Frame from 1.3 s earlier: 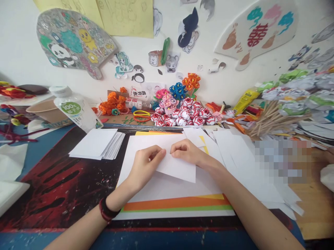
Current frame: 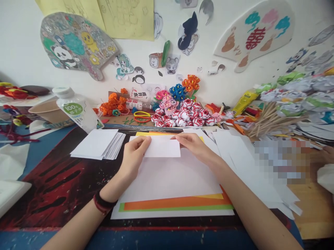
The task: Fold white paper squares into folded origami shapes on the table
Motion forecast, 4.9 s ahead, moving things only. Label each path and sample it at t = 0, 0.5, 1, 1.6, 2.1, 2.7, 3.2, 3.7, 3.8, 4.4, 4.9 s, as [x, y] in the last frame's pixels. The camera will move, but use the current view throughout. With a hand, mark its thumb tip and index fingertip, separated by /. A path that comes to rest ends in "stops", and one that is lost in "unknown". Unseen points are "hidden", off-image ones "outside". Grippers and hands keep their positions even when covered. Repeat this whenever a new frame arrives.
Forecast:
white paper square: [161, 147] [165, 149] [168, 167] [168, 171] [167, 170] [172, 162] [176, 152] [175, 150] [173, 145] [174, 149] [167, 163]
left hand: [151, 138]/[151, 145] [157, 145]/[156, 149] [167, 157]/[164, 163] [165, 156]/[159, 164] [165, 156]/[160, 163] [165, 157]/[159, 164] [163, 150]/[163, 149] [171, 162]/[170, 145] [169, 159]/[168, 143] [166, 152]/[168, 147] [165, 149]/[164, 150]
right hand: [177, 137]/[172, 142] [174, 143]/[172, 145] [169, 150]/[171, 153] [168, 151]/[171, 155] [168, 148]/[170, 153] [176, 142]/[177, 146] [181, 136]/[182, 141] [178, 135]/[177, 140] [178, 133]/[171, 134] [174, 140]/[169, 137] [171, 148]/[170, 150]

